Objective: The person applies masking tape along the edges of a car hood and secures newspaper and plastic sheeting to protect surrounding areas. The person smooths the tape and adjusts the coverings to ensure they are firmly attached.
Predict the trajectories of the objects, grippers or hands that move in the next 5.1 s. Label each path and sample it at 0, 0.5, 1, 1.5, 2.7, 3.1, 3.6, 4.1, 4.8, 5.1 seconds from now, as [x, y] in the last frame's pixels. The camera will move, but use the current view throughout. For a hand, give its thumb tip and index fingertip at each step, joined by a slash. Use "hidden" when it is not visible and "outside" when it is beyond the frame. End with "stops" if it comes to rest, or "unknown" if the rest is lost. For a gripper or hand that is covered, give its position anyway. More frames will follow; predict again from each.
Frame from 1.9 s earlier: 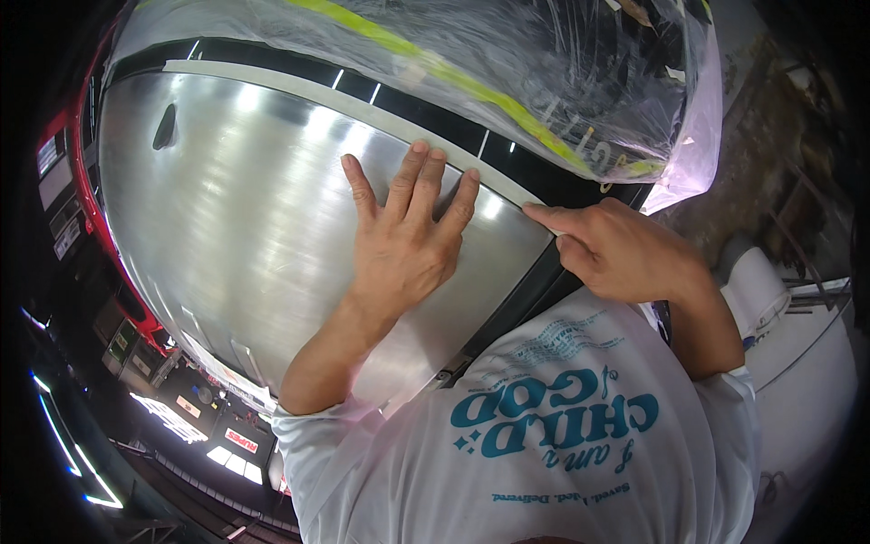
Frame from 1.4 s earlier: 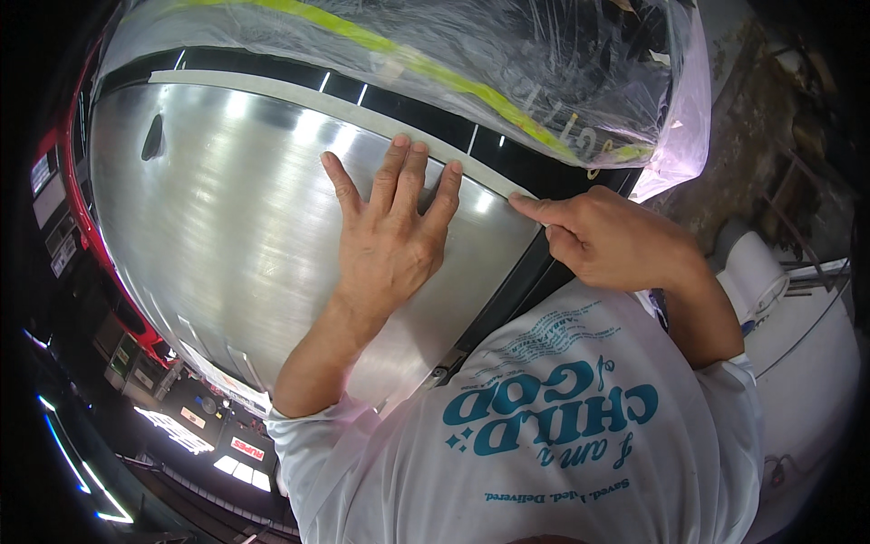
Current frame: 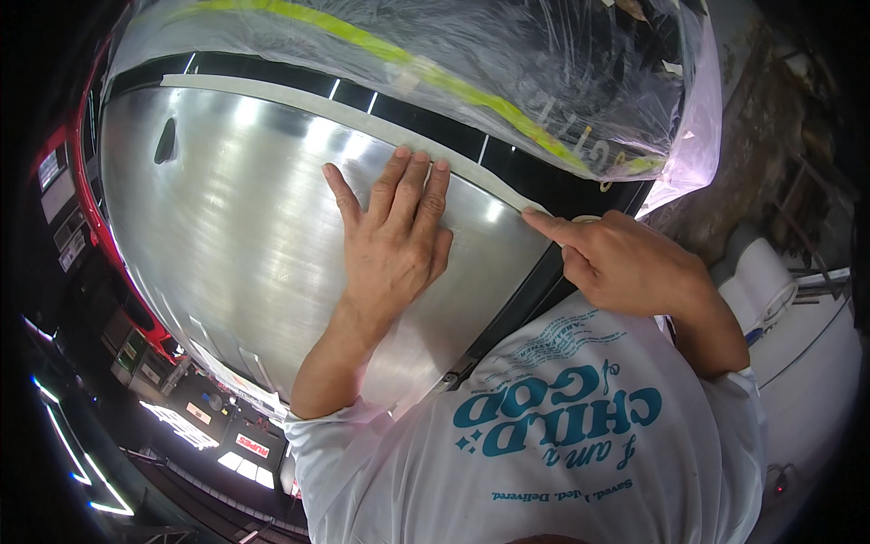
masking tape roll: [586, 222] [594, 231] [589, 221] [587, 220] hidden [637, 248] [638, 253] stops
left hand: [430, 221]/[443, 161] [433, 221]/[440, 162] [438, 213]/[458, 167] [451, 219]/[469, 180] [491, 247]/[508, 185] unknown
right hand: [577, 257]/[539, 212] [580, 265]/[538, 212] [575, 254]/[538, 209] [574, 253]/[536, 209] [619, 269]/[580, 236] [616, 273]/[579, 229] [609, 275]/[580, 229] [602, 281]/[575, 234] [604, 290]/[579, 236] [598, 296]/[573, 238]

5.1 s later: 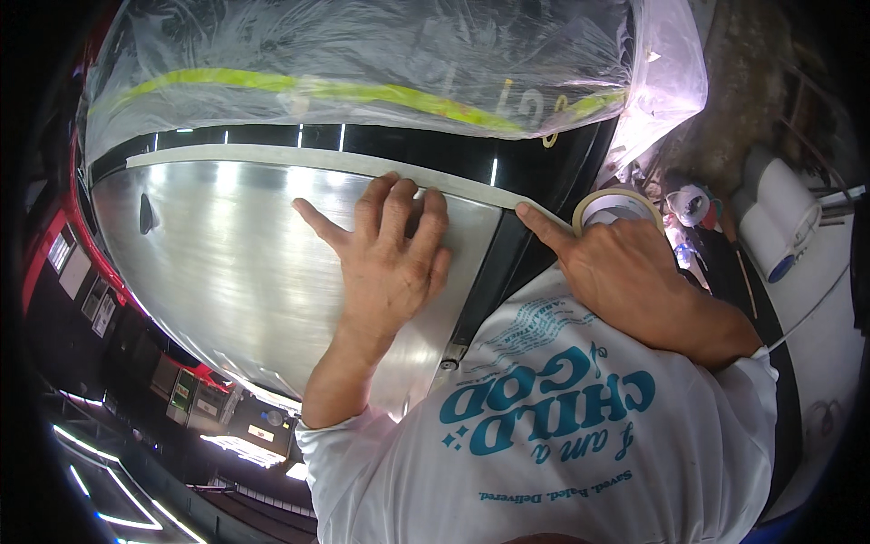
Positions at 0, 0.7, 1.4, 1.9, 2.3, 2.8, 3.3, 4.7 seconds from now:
left hand: [436, 236]/[432, 198] [397, 230]/[390, 184] [429, 225]/[437, 193] [466, 243]/[476, 207] [499, 272]/[503, 215] [476, 246]/[474, 192] [503, 241]/[507, 181] [505, 245]/[532, 199]
right hand: [577, 263]/[535, 204] [583, 256]/[540, 207] [582, 251]/[540, 205] [578, 251]/[535, 206] [576, 247]/[539, 203] [568, 235]/[529, 198] [597, 220]/[593, 198] [597, 222]/[604, 234]

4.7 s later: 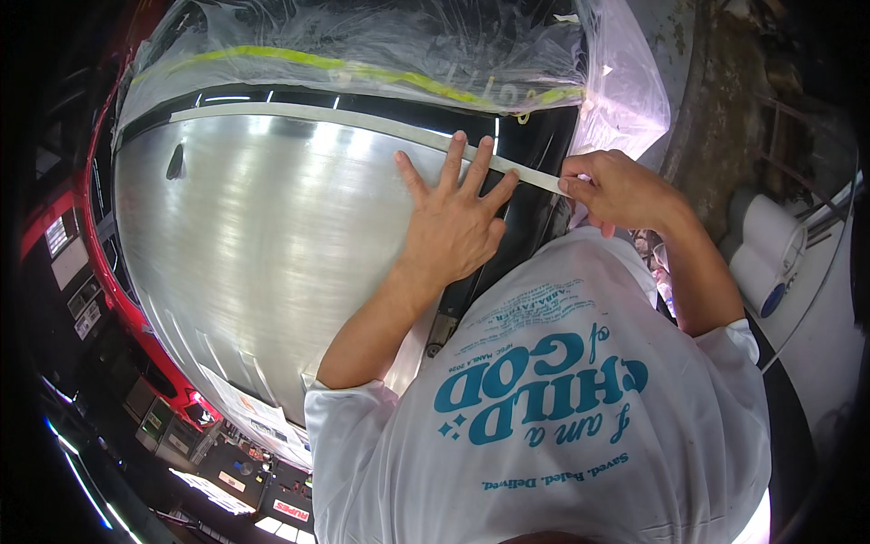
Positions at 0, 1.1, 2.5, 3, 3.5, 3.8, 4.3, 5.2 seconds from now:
masking tape roll: hidden hidden [581, 214] [571, 212] [631, 243] [656, 257] [656, 211] [653, 178]
left hand: [492, 217]/[514, 175] [514, 223]/[522, 170] [544, 172]/[539, 129] [542, 176]/[543, 128] [544, 183]/[544, 120] [554, 237]/[549, 171] [538, 230]/[535, 186] [469, 252]/[460, 213]
right hand: [569, 184]/[578, 200] [561, 185]/[566, 197] [552, 185]/[548, 191] [555, 181]/[554, 191] [606, 216]/[601, 214] [657, 220]/[651, 223] [666, 182]/[658, 186] [660, 150]/[656, 152]

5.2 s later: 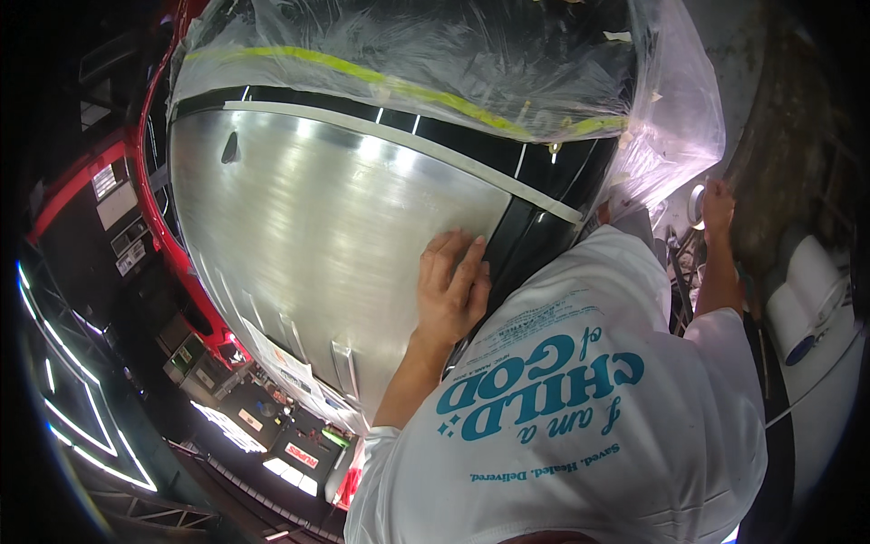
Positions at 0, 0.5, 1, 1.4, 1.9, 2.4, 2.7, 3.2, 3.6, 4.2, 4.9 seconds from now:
masking tape roll: [697, 205] [698, 223] [700, 220] [699, 227] [696, 224] [698, 224] [701, 223] [709, 218] [712, 220] [709, 234] [712, 237]
left hand: [487, 267]/[480, 233] [476, 195]/[434, 156] [422, 156]/[373, 136] [363, 140]/[330, 124] [424, 178]/[386, 144] [422, 183]/[393, 146] [341, 138]/[313, 118] [264, 103]/[251, 106] [246, 102]/[233, 110] [205, 149]/[193, 137] [233, 143]/[228, 118]
right hand: [708, 178]/[705, 178] [703, 195]/[703, 195] [705, 192]/[706, 192] [705, 201]/[705, 202] [700, 197]/[701, 199] [703, 195]/[705, 199] [706, 194]/[707, 198] [710, 189]/[712, 193] [718, 189]/[716, 195] [714, 205]/[713, 209] [716, 209]/[713, 213]

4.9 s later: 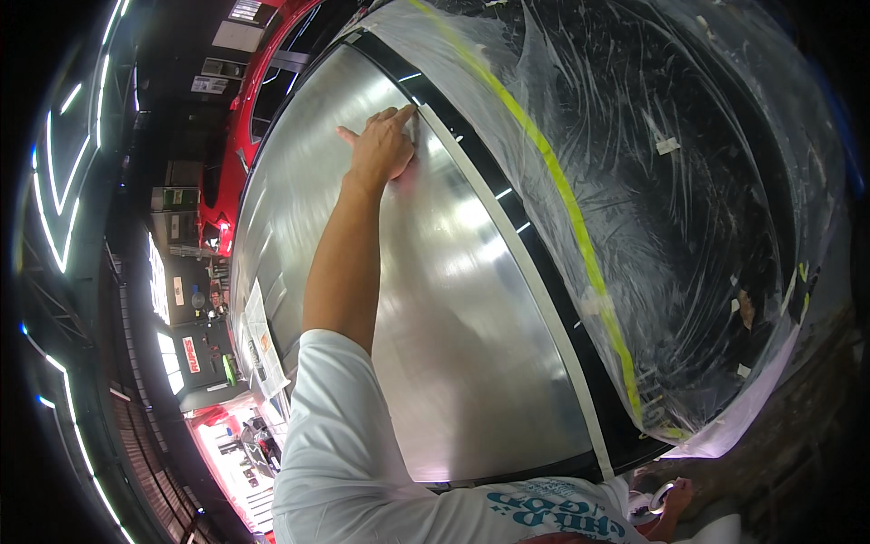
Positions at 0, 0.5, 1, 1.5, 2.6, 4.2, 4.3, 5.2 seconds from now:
masking tape roll: [663, 496] [661, 494] [665, 494] [664, 491] [673, 485] [630, 507] [629, 505] hidden
left hand: [397, 140]/[412, 109] [395, 139]/[413, 106] [397, 142]/[418, 112] [412, 149]/[428, 121] [411, 144]/[416, 116] [596, 462]/[608, 433] [598, 464]/[608, 438] [461, 482]/[438, 472]
right hand: [683, 479]/[678, 481] [681, 477]/[677, 479] [684, 475]/[680, 478] [680, 475]/[677, 476] [692, 466]/[687, 469] [648, 504]/[642, 502] [646, 502]/[641, 501] [679, 473]/[680, 472]

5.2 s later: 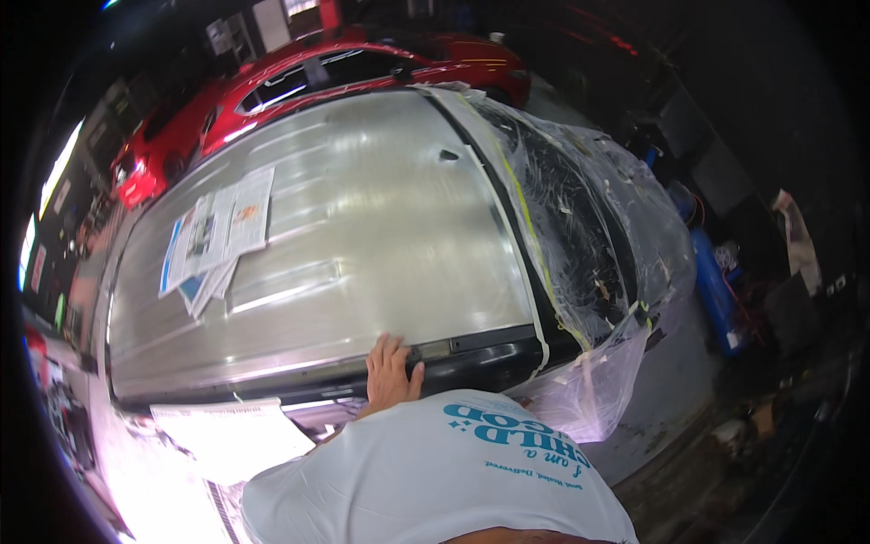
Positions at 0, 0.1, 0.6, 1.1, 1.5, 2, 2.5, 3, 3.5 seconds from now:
masking tape roll: hidden hidden hidden hidden hidden [579, 505] [580, 473] [580, 427] [442, 416]
left hand: [425, 364]/[410, 346] [422, 362]/[405, 338] [420, 353]/[395, 325] [423, 349]/[398, 320] [423, 348]/[397, 318] [426, 343]/[402, 313] [441, 466]/[430, 448] [443, 527]/[439, 519] [408, 522]/[404, 512]
right hand: [570, 468]/[569, 472] [572, 460]/[571, 463] [575, 453]/[574, 459] [563, 492]/[566, 498] [555, 522]/[557, 530] [582, 494]/[578, 499] [594, 484]/[597, 478] [586, 413]/[577, 396] [404, 442]/[395, 429]

